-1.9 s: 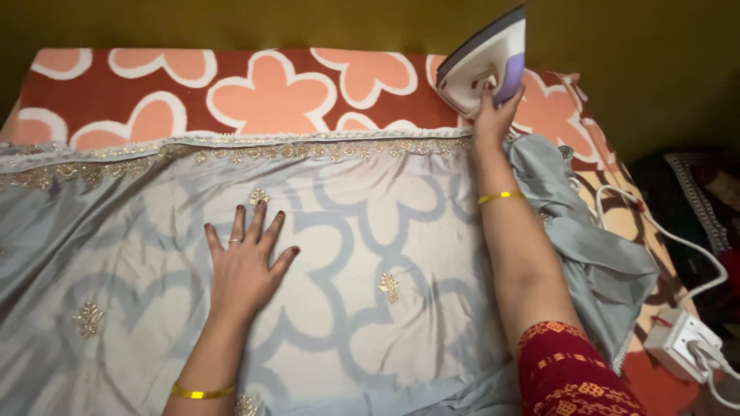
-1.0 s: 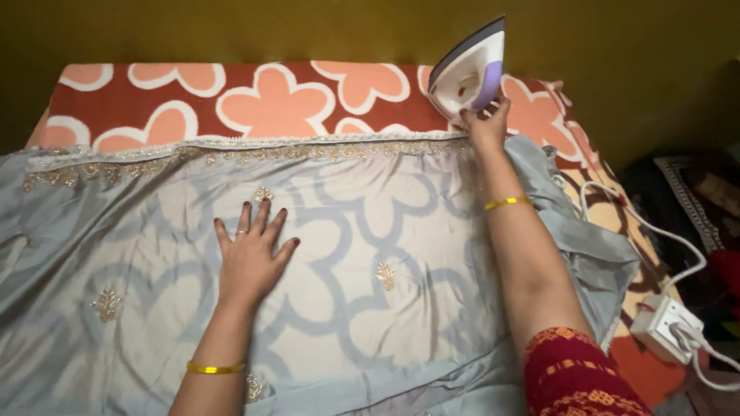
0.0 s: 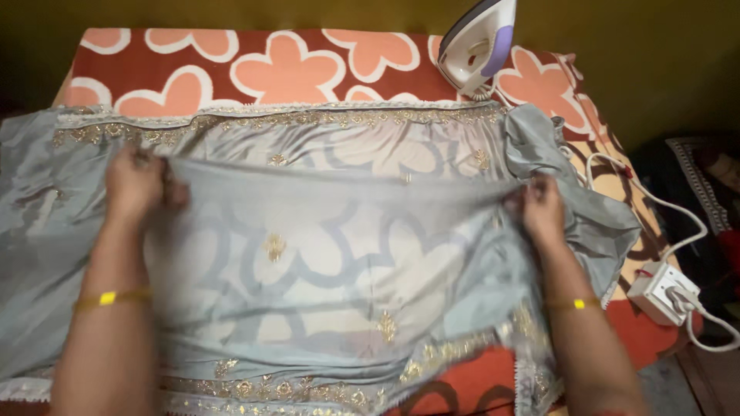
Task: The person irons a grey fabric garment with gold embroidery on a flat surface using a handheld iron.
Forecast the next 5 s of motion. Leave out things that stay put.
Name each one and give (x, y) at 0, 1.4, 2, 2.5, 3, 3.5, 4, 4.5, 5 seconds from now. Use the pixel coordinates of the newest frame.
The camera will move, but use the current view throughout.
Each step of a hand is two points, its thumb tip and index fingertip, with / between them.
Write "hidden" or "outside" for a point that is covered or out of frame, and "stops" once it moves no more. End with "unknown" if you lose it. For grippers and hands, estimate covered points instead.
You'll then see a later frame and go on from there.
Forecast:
grey garment with gold embroidery: (324, 248) (307, 199) (309, 239) (320, 223) (325, 215) (324, 196) (318, 199) (313, 215) (310, 209)
left hand: (158, 158)/(149, 158) (224, 302)/(221, 288) (237, 409)/(253, 386) (196, 150)/(175, 118) (179, 99)/(170, 88) (186, 105)/(151, 65) (355, 348)/(359, 331) (346, 369)/(354, 357) (410, 350)/(413, 339)
right hand: (527, 189)/(534, 184) (536, 229)/(523, 211) (624, 281)/(615, 270) (462, 143)/(478, 122) (462, 112)/(468, 96) (456, 114)/(463, 81) (471, 253)/(472, 244) (552, 321)/(526, 301) (534, 278)/(526, 259)

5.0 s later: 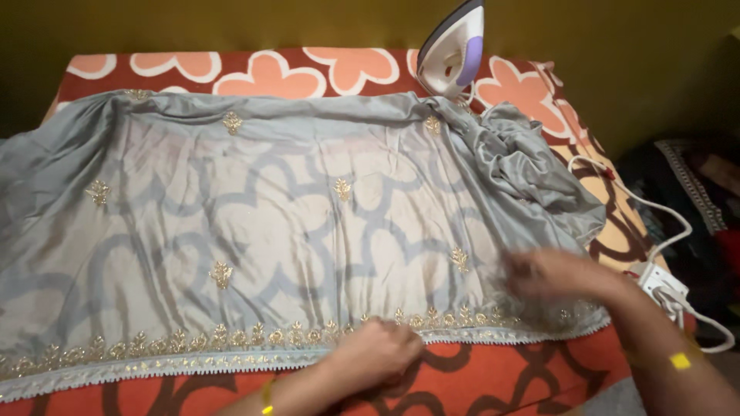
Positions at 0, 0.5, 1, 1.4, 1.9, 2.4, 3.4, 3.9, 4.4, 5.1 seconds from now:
white and purple iron: (451, 52) (465, 57) (456, 138) (446, 236) (441, 177) (439, 174) (379, 168) (384, 247) (301, 146) (296, 227)
left hand: (401, 354)/(404, 343) (439, 362)/(437, 351) (438, 370)/(446, 362) (422, 348)/(417, 344) (426, 362)/(450, 338) (428, 362)/(451, 336) (435, 372)/(460, 331) (232, 206)/(218, 183) (211, 210)/(198, 187) (203, 209)/(192, 188)
right hand: (520, 280)/(513, 262) (466, 85)/(479, 74) unknown

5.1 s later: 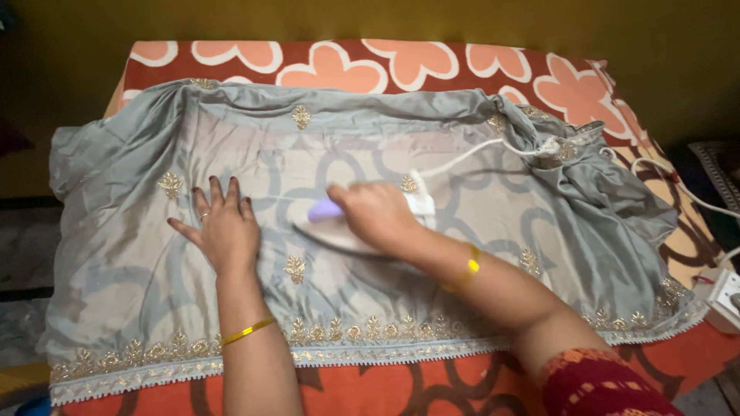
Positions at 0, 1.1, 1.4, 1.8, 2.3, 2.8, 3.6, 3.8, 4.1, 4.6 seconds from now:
white and purple iron: (358, 224) (499, 281) (520, 283) (342, 295) (445, 325) (533, 330) (359, 276) (451, 236) (557, 209) (684, 96)
left hand: (246, 203)/(234, 181) (232, 213)/(221, 197) (203, 286)/(178, 260) (161, 298)/(138, 281) (152, 296)/(142, 297) (138, 308)/(115, 302) (152, 304)/(136, 298) (147, 306)/(130, 298) (138, 312)/(127, 307) (263, 278)/(244, 247)
right hand: (346, 205)/(339, 198) (492, 269)/(478, 253) (509, 279)/(499, 258) (323, 289)/(317, 280) (439, 325)/(424, 316) (531, 337)/(513, 315) (333, 271)/(335, 253) (433, 222)/(432, 203) (552, 199)/(547, 172) (701, 89)/(703, 67)

